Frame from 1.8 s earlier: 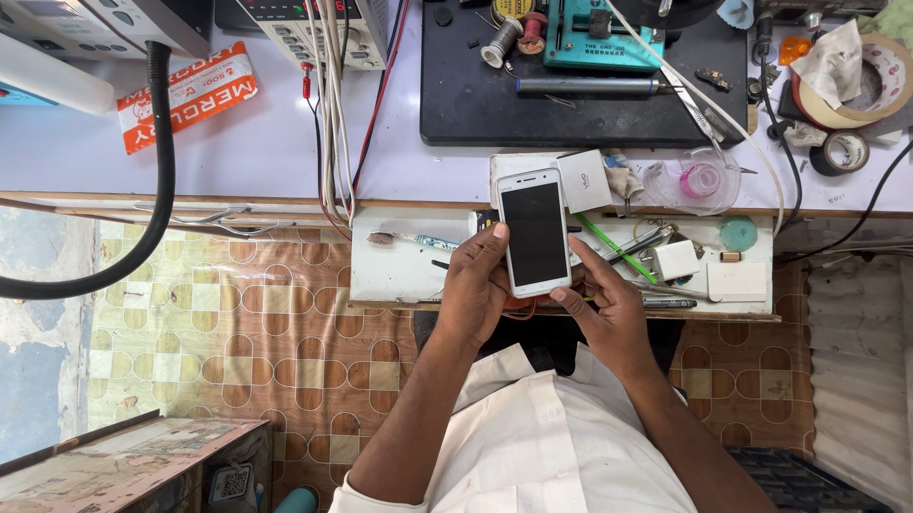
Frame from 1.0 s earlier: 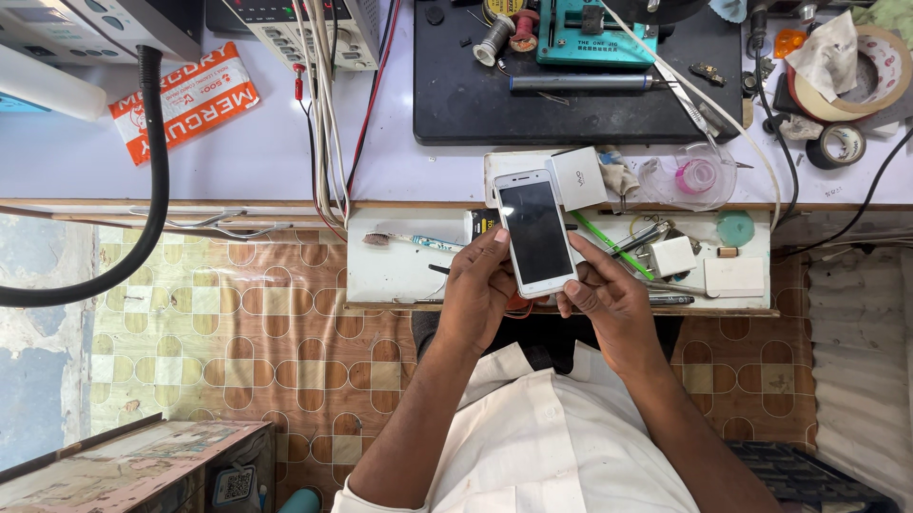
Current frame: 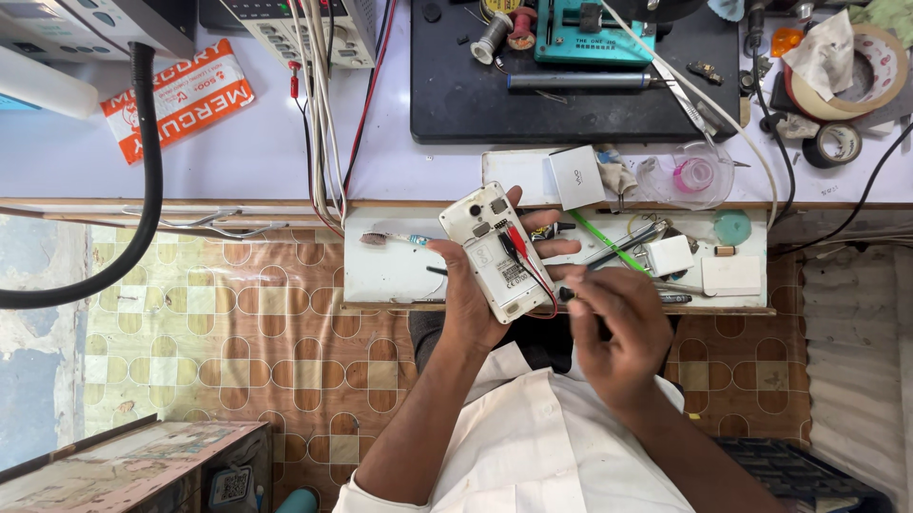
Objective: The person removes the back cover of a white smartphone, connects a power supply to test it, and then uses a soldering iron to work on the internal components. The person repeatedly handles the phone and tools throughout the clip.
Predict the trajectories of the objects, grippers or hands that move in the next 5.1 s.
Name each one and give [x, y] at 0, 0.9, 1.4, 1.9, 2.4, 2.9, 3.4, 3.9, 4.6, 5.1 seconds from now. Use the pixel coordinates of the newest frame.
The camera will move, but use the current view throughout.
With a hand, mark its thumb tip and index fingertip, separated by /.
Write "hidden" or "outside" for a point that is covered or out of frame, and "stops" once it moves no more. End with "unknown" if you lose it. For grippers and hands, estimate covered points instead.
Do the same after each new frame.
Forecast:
white smartphone: [496, 252] [508, 253] [505, 250] [515, 254] [528, 255] [586, 252] [567, 259] [504, 286] [512, 276] [285, 318]
red and black power leads with clips: [519, 251] [528, 254] [526, 246] [531, 236] [538, 236] [535, 248] [532, 260] [529, 272] [539, 264] [448, 383]
left hand: [428, 244]/[516, 189] [439, 227]/[535, 189] [445, 230]/[522, 188] [483, 251]/[527, 189] [510, 270]/[533, 196] [595, 279]/[542, 193] [603, 288]/[537, 188] [506, 317]/[478, 225] [489, 281]/[496, 213] [226, 344]/[207, 259]
right hand: [570, 298]/[574, 280] [574, 284]/[571, 267] [563, 282]/[570, 261] [532, 255]/[544, 239] [543, 261]/[546, 243] [598, 250]/[582, 236] [581, 256]/[568, 243] [542, 296]/[546, 277] [533, 276]/[544, 258] [442, 393]/[442, 377]

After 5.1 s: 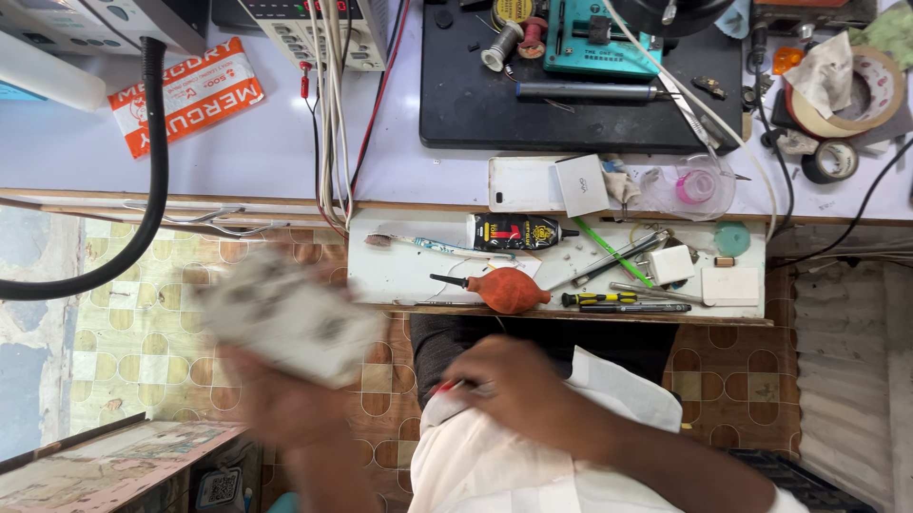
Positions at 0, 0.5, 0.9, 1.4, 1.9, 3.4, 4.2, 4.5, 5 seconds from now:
white smartphone: [292, 316] [384, 340] [464, 348] [461, 325] [451, 311] [469, 295] [512, 266] [482, 263] [367, 282]
silver and blue pen-shaped electric screwdriver: [586, 91] [586, 91] [586, 91] [586, 91] [586, 91] [586, 91] [716, 220] [644, 227] [462, 295]
left hand: [234, 340]/[216, 254] [311, 331]/[356, 281] [411, 317]/[459, 271] [406, 295]/[452, 249] [400, 281]/[444, 241] [415, 261]/[462, 223] [463, 224]/[518, 196] [425, 227]/[476, 188] [288, 274]/[335, 217]
right hand: [444, 396]/[444, 379] [438, 173]/[444, 122] [380, 68]/[382, 23] [385, 76]/[379, 26] [725, 219]/[722, 211] [643, 151]/[646, 121] [694, 231]/[682, 216] [617, 263]/[609, 253] [460, 319]/[477, 260]

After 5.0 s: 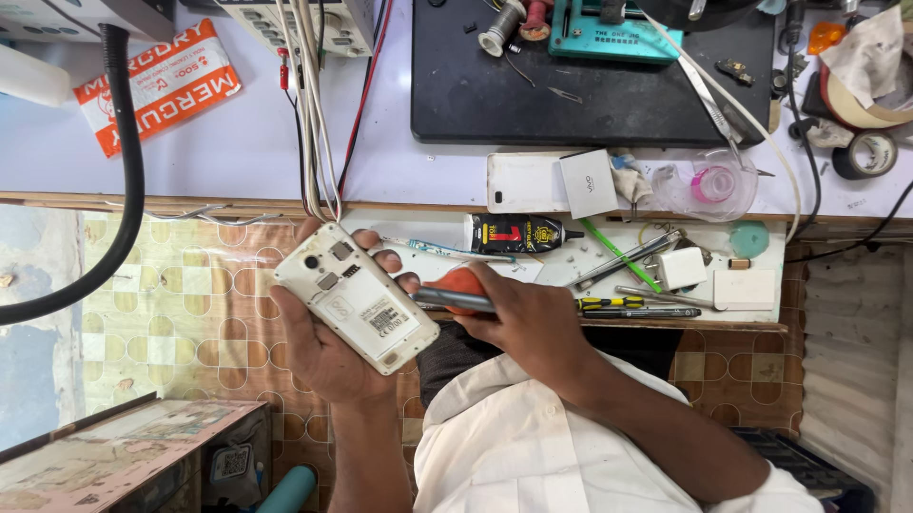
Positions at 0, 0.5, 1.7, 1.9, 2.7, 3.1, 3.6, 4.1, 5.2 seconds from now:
white smartphone: [355, 298] [498, 262] [510, 263] [513, 263] [525, 261] [510, 247] [528, 233] [521, 235] [515, 235]
silver and blue pen-shaped electric screwdriver: [459, 301] [708, 246] [686, 262] [690, 265] [694, 241] [676, 228] [692, 211] [682, 212] [697, 222]
left hand: [269, 294]/[319, 229] [445, 220]/[502, 181] [462, 223]/[526, 188] [469, 231]/[531, 190] [489, 224]/[539, 182] [469, 206]/[532, 168] [488, 203]/[550, 169] [479, 202]/[543, 171] [471, 203]/[520, 168]
right hand: [458, 325]/[476, 263] [713, 236]/[655, 238] [611, 243]/[621, 221] [614, 243]/[621, 221] [621, 222]/[620, 206] [604, 209]/[603, 195] [617, 195]/[617, 181] [607, 194]/[607, 180] [616, 202]/[619, 185]

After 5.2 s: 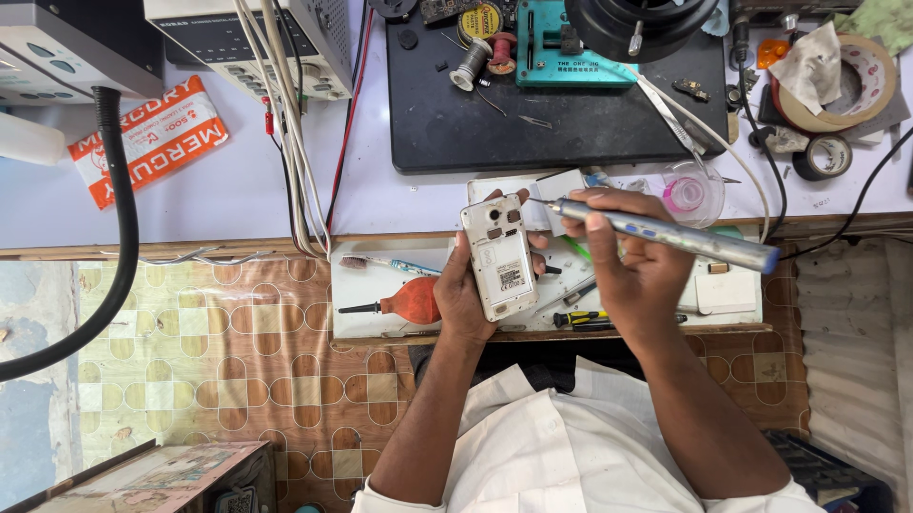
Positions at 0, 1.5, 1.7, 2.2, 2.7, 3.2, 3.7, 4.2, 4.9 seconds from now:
silver and blue pen-shaped electric screwdriver: [665, 234] [635, 255] [635, 257] [636, 254] [637, 253] [640, 231] [645, 243] [654, 239] [648, 266]
left hand: [454, 228]/[500, 192] [440, 223]/[513, 188] stops
right hand: [589, 219]/[591, 203] [568, 244]/[568, 232] [569, 244]/[569, 230] [567, 243]/[568, 229] [569, 240]/[570, 230] [574, 221]/[580, 209] [573, 237]/[578, 223] [580, 230]/[588, 215] [578, 258]/[585, 248]

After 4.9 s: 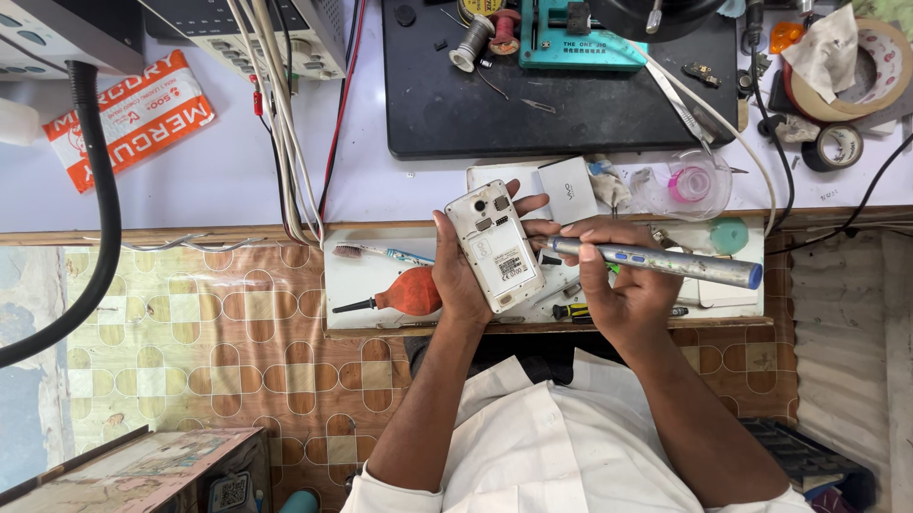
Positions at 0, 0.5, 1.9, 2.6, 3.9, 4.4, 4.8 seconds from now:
white smartphone: [494, 247] [493, 243] [487, 231] [487, 231] [480, 230] stops
silver and blue pen-shaped electric screwdriver: [653, 259] [637, 274] [635, 262] [637, 262] [631, 275] stops
right hand: [581, 250]/[588, 239] [566, 254]/[571, 245] [566, 246]/[571, 234] [566, 245]/[572, 233] [564, 260]/[567, 248] stops

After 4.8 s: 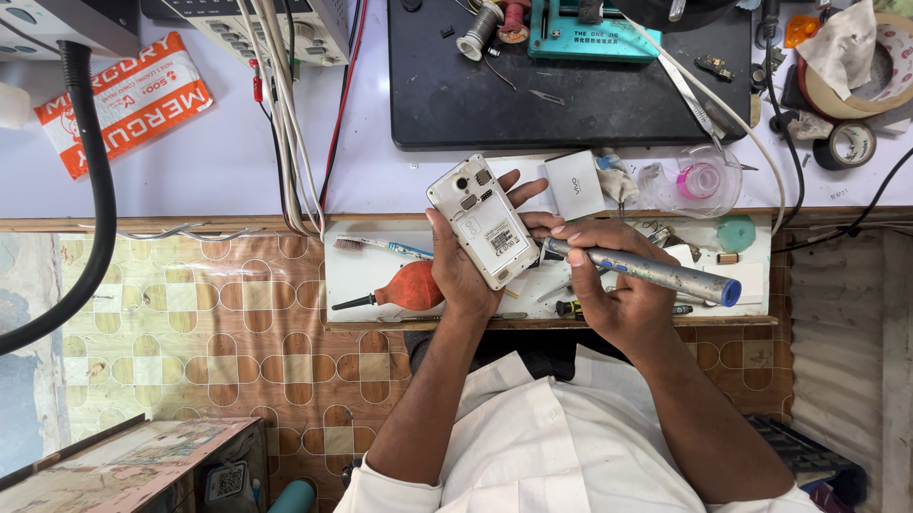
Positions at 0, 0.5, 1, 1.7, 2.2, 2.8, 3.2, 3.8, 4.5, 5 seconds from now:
silver and blue pen-shaped electric screwdriver: [642, 269] [643, 273] [643, 273] [636, 230] [661, 277] [645, 287] [645, 286] [650, 278] stops
left hand: [425, 214]/[511, 172] [427, 213]/[510, 171] [424, 214]/[510, 172] [430, 213]/[512, 172] [415, 217]/[497, 167] [413, 220]/[496, 167] [416, 216]/[494, 165] [415, 219]/[488, 160] stops
right hand: [572, 251]/[575, 239] [576, 254]/[576, 242] [575, 254]/[577, 242] [570, 215]/[578, 202] [591, 262]/[598, 254] [573, 267]/[581, 258] [576, 263]/[583, 254] [583, 252]/[585, 243] stops

